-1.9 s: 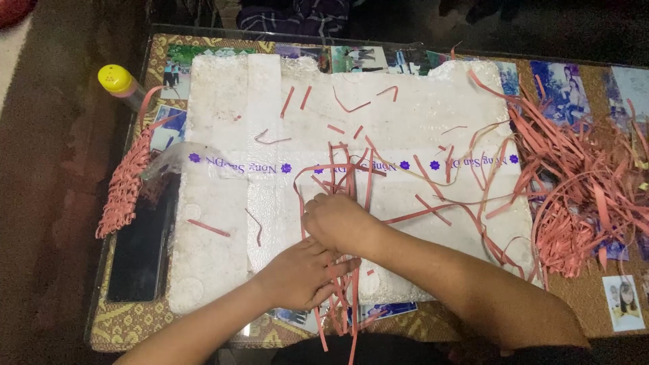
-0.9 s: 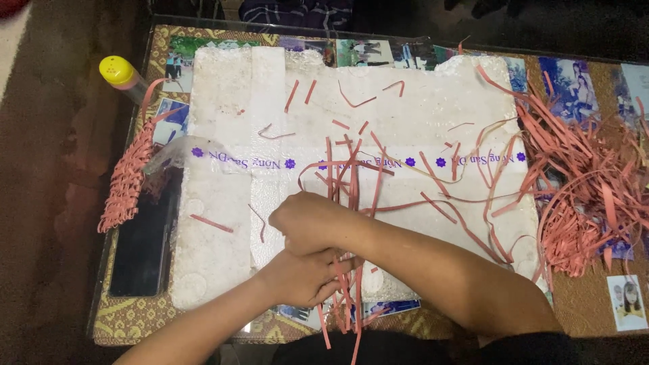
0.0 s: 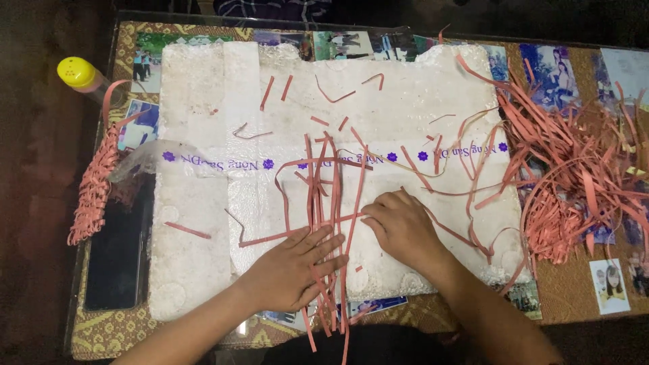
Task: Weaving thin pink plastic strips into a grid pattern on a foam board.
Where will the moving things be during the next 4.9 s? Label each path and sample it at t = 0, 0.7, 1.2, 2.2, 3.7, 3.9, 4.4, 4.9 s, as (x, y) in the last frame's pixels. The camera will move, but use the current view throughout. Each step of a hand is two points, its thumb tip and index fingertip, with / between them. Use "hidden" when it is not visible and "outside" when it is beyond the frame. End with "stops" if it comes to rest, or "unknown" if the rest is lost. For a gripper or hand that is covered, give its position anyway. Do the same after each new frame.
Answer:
long pink plastic strip: (359, 215) (360, 222) (363, 227) (353, 231) (348, 239) stops
right hand: (366, 219)/(366, 215) (385, 224)/(375, 227) (362, 223)/(382, 240) (349, 230)/(353, 230) (249, 250)/(253, 250) (323, 235)/(313, 228) (354, 241)/(350, 222) (367, 247)/(346, 233)

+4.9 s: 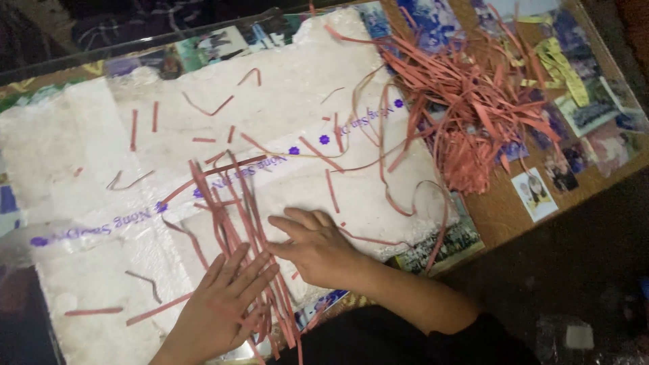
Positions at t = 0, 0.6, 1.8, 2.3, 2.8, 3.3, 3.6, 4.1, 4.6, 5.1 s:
short straight pink plastic strip: hidden hidden hidden hidden (419, 147) (422, 161) (388, 222) (313, 204) (318, 230) (322, 218)
curved pink plastic strip: hidden hidden (417, 95) (489, 33) hidden hidden hidden hidden hidden hidden
right hand: (296, 252)/(269, 247) (439, 152)/(439, 150) (475, 186)/(487, 146) (535, 121)/(549, 101) (417, 155)/(409, 147) (423, 156)/(422, 152) (399, 225)/(389, 217) (289, 184)/(273, 186) (279, 232)/(283, 241) (280, 218)/(273, 219)

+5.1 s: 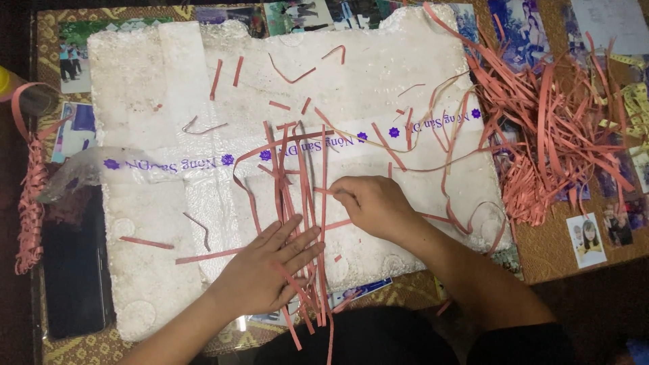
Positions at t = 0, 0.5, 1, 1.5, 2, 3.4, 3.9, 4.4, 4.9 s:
short straight pink plastic strip: (380, 203) (380, 205) (371, 209) (363, 207) (362, 210) (360, 207) stops
right hand: (340, 194)/(331, 194) (339, 194)/(327, 195) (330, 200)/(321, 203) (321, 201)/(314, 205) (318, 202)/(313, 206) (320, 197)/(317, 206) (314, 203)/(316, 206) (312, 202)/(313, 206) (313, 201)/(307, 209)

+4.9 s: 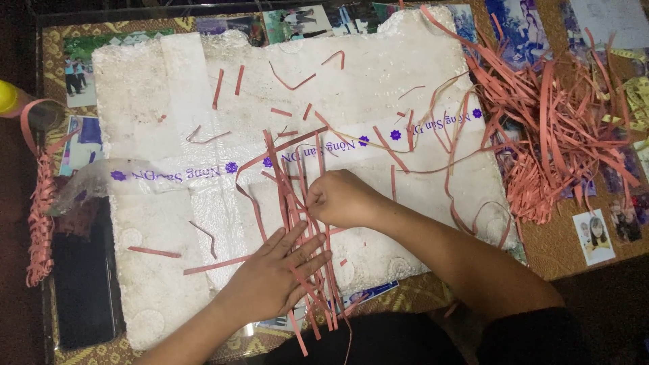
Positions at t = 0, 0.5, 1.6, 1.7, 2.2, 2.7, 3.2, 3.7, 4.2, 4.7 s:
short straight pink plastic strip: (359, 211) (355, 210) (354, 208) (354, 208) (345, 203) (341, 191) (334, 199) (321, 215) stops
bent pink plastic strip: (249, 162) (248, 178) (250, 178) (250, 178) (250, 178) (250, 178) (250, 178) (250, 178) (242, 178) (250, 177)
right hand: (316, 206)/(309, 214) (317, 203)/(315, 212) (317, 208)/(323, 216) (316, 207)/(319, 213) (313, 203)/(316, 215) (352, 194)/(342, 189) (339, 193)/(340, 200) (321, 206)/(322, 211) (321, 212)/(322, 216) (338, 222)/(338, 218)

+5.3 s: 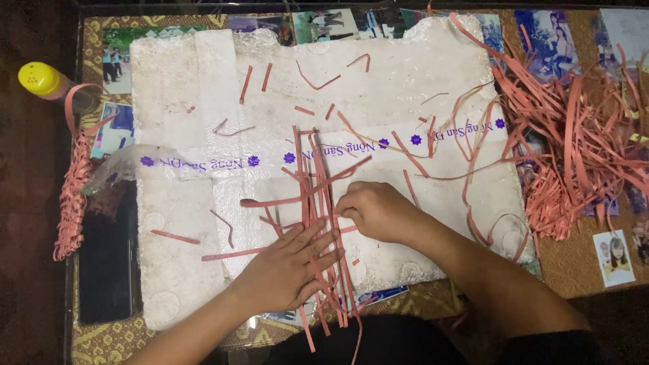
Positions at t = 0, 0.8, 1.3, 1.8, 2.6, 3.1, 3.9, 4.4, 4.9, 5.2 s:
short straight pink plastic strip: (339, 216) (329, 225) (327, 225) (325, 223) (325, 221) (326, 221) (327, 223) (327, 221) (323, 221) (313, 225)
bent pink plastic strip: (253, 204) (255, 184) (243, 205) (244, 217) (261, 199) (256, 185) (256, 185) (256, 185) (254, 198) (256, 201)
right hand: (347, 210)/(337, 215) (306, 238)/(304, 240) (279, 221)/(279, 229) (288, 229)/(280, 234) (361, 216)/(348, 215) (354, 219)/(359, 225) (373, 220)/(362, 224) (361, 222)/(350, 222) (346, 219)/(351, 224) (341, 215)/(354, 223)

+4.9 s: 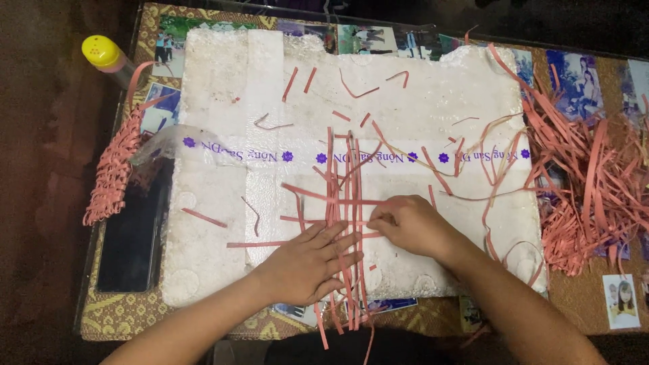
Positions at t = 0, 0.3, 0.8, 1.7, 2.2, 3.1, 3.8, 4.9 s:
short straight pink plastic strip: (347, 223) (337, 225) (340, 227) stops
bent pink plastic strip: (294, 189) (295, 192) (307, 187) (311, 182) (311, 182) (308, 192) (311, 180) (311, 180)
right hand: (370, 223)/(374, 229) (366, 219)/(379, 228) (366, 225)/(369, 233) (358, 240)/(349, 224) (358, 243)/(352, 215) (319, 226)/(315, 233) (375, 231)/(363, 222) (370, 232)/(361, 230)

